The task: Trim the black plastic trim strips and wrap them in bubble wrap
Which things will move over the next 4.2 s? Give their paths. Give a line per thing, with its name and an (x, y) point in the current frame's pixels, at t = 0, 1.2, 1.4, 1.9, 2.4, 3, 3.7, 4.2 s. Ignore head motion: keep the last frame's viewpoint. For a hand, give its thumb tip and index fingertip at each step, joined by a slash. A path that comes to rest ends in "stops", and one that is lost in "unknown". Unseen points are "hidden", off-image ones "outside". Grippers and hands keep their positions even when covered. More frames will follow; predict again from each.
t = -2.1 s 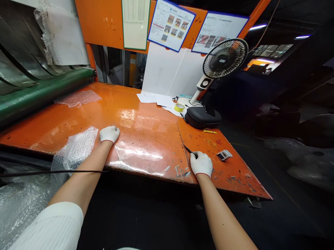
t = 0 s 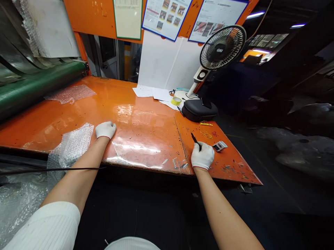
slim black utility knife: (196, 142) (191, 143) (188, 144) (188, 144) (188, 145) (188, 144) (190, 143) (191, 143)
right hand: (196, 144)/(196, 143) (192, 145)/(192, 145) stops

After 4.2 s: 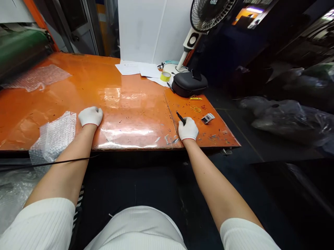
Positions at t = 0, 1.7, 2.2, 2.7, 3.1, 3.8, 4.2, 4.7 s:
slim black utility knife: (181, 119) (181, 125) (181, 125) (181, 125) (180, 123) (182, 110) stops

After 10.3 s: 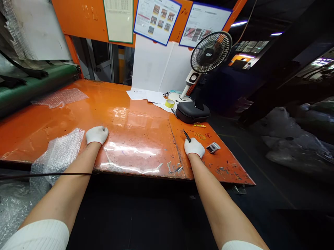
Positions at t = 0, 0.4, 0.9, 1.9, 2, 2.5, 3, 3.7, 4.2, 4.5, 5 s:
slim black utility knife: (187, 136) (188, 137) (187, 136) (187, 136) (187, 136) (187, 137) (188, 137) (139, 135) (139, 134) (139, 133) (138, 157)
long black plastic trim strip: (9, 82) (9, 82) (9, 82) (9, 82) (9, 82) (9, 82) (9, 82) (9, 82) (26, 80) (10, 76) hidden
left hand: (105, 129)/(103, 132) (105, 129)/(103, 133) (105, 129)/(104, 133) (105, 129)/(103, 132) (105, 129)/(103, 132) (105, 129)/(103, 132) (107, 130)/(105, 134) (111, 128)/(110, 133) (36, 89)/(55, 95) (69, 95)/(74, 96) (96, 150)/(101, 143)
right hand: (183, 141)/(189, 142) (183, 141)/(189, 142) (183, 140)/(189, 142) (184, 140)/(189, 142) (184, 140)/(189, 142) (183, 140)/(189, 142) (184, 140)/(189, 142) (141, 138)/(143, 140) (140, 137)/(141, 140) (139, 136)/(140, 137) (140, 155)/(135, 152)

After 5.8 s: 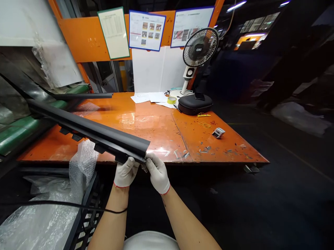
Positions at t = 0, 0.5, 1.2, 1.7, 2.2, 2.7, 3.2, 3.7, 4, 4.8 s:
slim black utility knife: (146, 159) (152, 156) hidden hidden hidden hidden (253, 179) (202, 167) (185, 172) (183, 170)
long black plastic trim strip: (88, 131) (104, 126) (105, 128) (102, 130) (101, 131) (119, 130) (151, 140) (153, 141) (147, 142) (145, 141)
left hand: (133, 157)/(135, 151) (139, 155)/(140, 147) (141, 155)/(141, 149) (145, 154)/(143, 150) (148, 152)/(144, 145) (131, 150)/(132, 145) (127, 138)/(128, 133) (143, 146)/(142, 145) (146, 149)/(144, 148) (146, 150)/(145, 149)
right hand: (148, 158)/(141, 160) (153, 157)/(146, 158) (156, 160)/(150, 162) (158, 160)/(155, 167) (157, 168)/(157, 161) (178, 158)/(179, 155) (233, 164)/(239, 167) (196, 163)/(198, 165) (177, 160)/(174, 162) (175, 160)/(173, 162)

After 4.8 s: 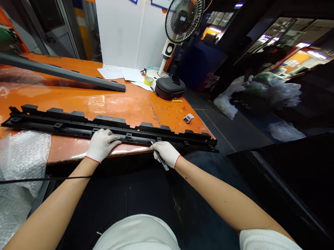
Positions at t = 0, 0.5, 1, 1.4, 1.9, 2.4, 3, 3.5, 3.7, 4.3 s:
slim black utility knife: (160, 157) (159, 156) (159, 162) (151, 143) (175, 144) (163, 159) (165, 158) (163, 158) (167, 158) (155, 142)
long black plastic trim strip: (119, 131) (119, 131) (119, 131) (122, 132) (138, 134) (139, 135) (138, 133) (138, 134) (138, 134) (145, 136)
left hand: (120, 140)/(119, 138) (120, 139)/(119, 138) (120, 140)/(119, 139) (121, 141)/(120, 138) (108, 138)/(104, 139) (107, 138)/(105, 138) (108, 137)/(106, 139) (107, 138)/(106, 139) (108, 137)/(105, 139) (105, 137)/(103, 132)
right hand: (152, 148)/(151, 150) (151, 147)/(149, 149) (145, 152)/(144, 156) (147, 145)/(149, 145) (171, 143)/(171, 149) (155, 148)/(154, 150) (154, 147)/(154, 150) (153, 147)/(151, 150) (151, 150)/(152, 155) (155, 144)/(155, 143)

